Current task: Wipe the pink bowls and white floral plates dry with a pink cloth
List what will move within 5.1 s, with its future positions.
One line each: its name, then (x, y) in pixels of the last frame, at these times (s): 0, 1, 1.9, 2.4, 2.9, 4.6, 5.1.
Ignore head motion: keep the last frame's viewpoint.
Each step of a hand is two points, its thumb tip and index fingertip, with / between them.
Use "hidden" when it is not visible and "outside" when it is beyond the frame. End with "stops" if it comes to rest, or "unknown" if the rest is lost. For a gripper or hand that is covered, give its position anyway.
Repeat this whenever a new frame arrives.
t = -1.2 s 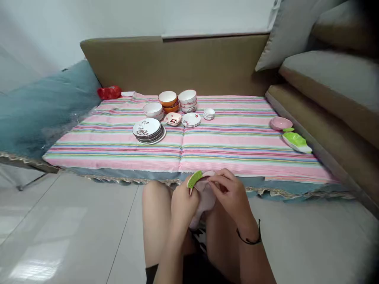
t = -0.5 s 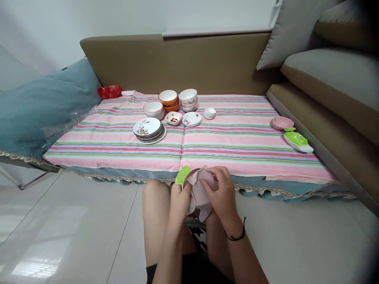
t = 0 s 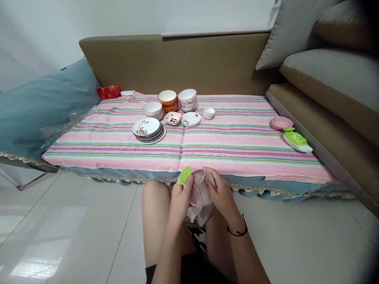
pink bowl with green leaf handle: (198, 184) (202, 190) (202, 188) (200, 188) (202, 185) (200, 184) (193, 182)
left hand: (194, 176)/(196, 180) (199, 194)/(201, 179) (198, 193)/(204, 189) (199, 182)/(200, 178) (196, 177)/(199, 172) (192, 176)/(197, 170) (181, 172)/(185, 165)
right hand: (207, 180)/(203, 169) (206, 181)/(206, 177) (199, 182)/(209, 186) (210, 176)/(207, 180) (206, 180)/(211, 186) unknown

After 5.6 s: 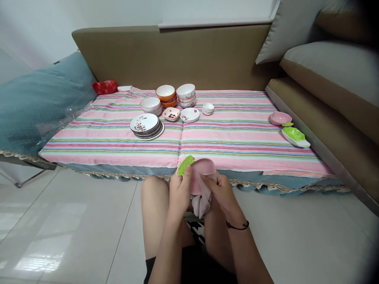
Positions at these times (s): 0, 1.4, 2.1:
pink bowl with green leaf handle: (201, 175) (195, 171) (225, 173)
pink cloth: (202, 201) (206, 190) (216, 194)
left hand: (190, 165)/(194, 160) (178, 166)/(184, 153) (215, 172)/(220, 159)
right hand: (204, 176)/(203, 182) (209, 176)/(207, 183) (215, 174)/(217, 182)

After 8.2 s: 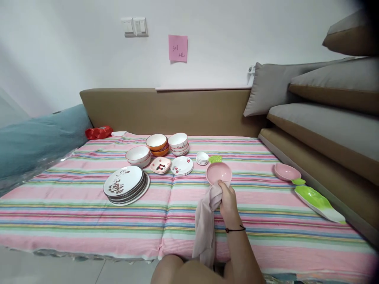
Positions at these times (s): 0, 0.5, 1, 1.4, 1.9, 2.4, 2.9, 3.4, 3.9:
pink bowl with green leaf handle: (219, 174) (217, 178) (208, 176) (208, 180) (194, 174) (204, 179) (195, 176) (204, 176) (198, 176)
pink cloth: (205, 222) (207, 227) (206, 221) (206, 219) (204, 210) (206, 216) stops
right hand: (218, 180)/(218, 183) (219, 176)/(218, 185) (207, 179)/(210, 186) (211, 176)/(214, 183) (207, 175)/(207, 172) (203, 180)/(208, 187) (202, 183)/(203, 187) (206, 178)/(211, 186) (203, 181)/(204, 184)

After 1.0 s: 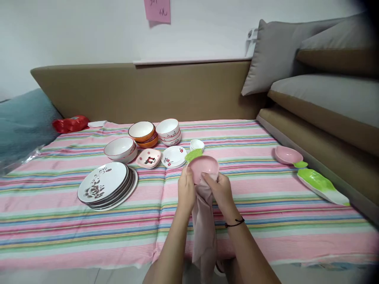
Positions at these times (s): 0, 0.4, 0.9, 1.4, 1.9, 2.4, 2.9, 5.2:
pink bowl with green leaf handle: (204, 170) (204, 174) (187, 168) (199, 173) (188, 171) (199, 169) (191, 171) hidden
pink cloth: (203, 223) (203, 219) (201, 211) (203, 215) (201, 218) (203, 215) (201, 217) (206, 202)
left hand: (189, 166)/(195, 164) (196, 172)/(196, 171) (192, 174)/(187, 171) (190, 178)/(191, 179) (178, 172)/(183, 171) (191, 173)/(192, 177) (181, 170)/(186, 174) unknown
right hand: (203, 173)/(206, 181) (207, 169)/(211, 175) (202, 169)/(202, 165) (197, 174)/(203, 180) (196, 178)/(198, 182) (201, 171)/(207, 180) (198, 176)/(199, 179) (223, 162)/(212, 161)

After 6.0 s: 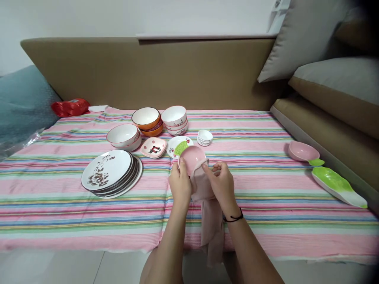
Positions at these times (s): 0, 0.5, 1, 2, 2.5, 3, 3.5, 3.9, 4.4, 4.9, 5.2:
pink bowl with green leaf handle: (192, 160) (203, 166) (194, 162) (200, 166) (191, 163) (180, 157) (191, 160) (205, 166) (189, 159) (198, 161) (190, 158)
pink cloth: (210, 207) (213, 206) (209, 209) (208, 206) (207, 200) (203, 201) (200, 205) (202, 208) (200, 203) (202, 205) (199, 204)
left hand: (182, 158)/(187, 168) (192, 162)/(194, 173) unknown
right hand: (205, 165)/(213, 168) (225, 160)/(225, 173) (208, 169)/(204, 156) (218, 160)/(218, 159) (237, 155)/(231, 157) (201, 172)/(205, 180) (198, 170)/(201, 167) (208, 163)/(212, 163) (205, 163)/(213, 159) (198, 168)/(201, 175) (197, 170)/(196, 173)

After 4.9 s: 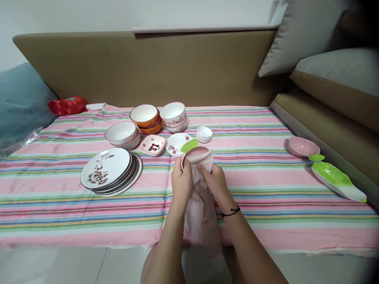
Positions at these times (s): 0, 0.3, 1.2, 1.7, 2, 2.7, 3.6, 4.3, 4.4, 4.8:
pink bowl with green leaf handle: (197, 158) (189, 155) (192, 158) (200, 162) (195, 160) (207, 163) (205, 161) (204, 162) (204, 162) (201, 160)
pink cloth: (201, 202) (198, 201) (199, 206) (202, 209) (203, 207) (205, 209) (203, 208) stops
left hand: (186, 159)/(190, 157) (179, 154)/(181, 154) (182, 158)/(185, 159) (189, 161)/(193, 168) (183, 162)/(187, 161) (195, 163)/(196, 166) (194, 162)/(197, 168) (194, 170)/(196, 171) (194, 168)/(195, 172) (194, 165)/(194, 170)
right hand: (197, 165)/(200, 172) (196, 167)/(195, 170) (201, 169)/(198, 170) (201, 169)/(203, 163) (204, 168)/(204, 168) (204, 168)/(205, 167) (203, 169)/(206, 159) (212, 164)/(217, 173) (211, 165)/(215, 171) (203, 167)/(208, 164)

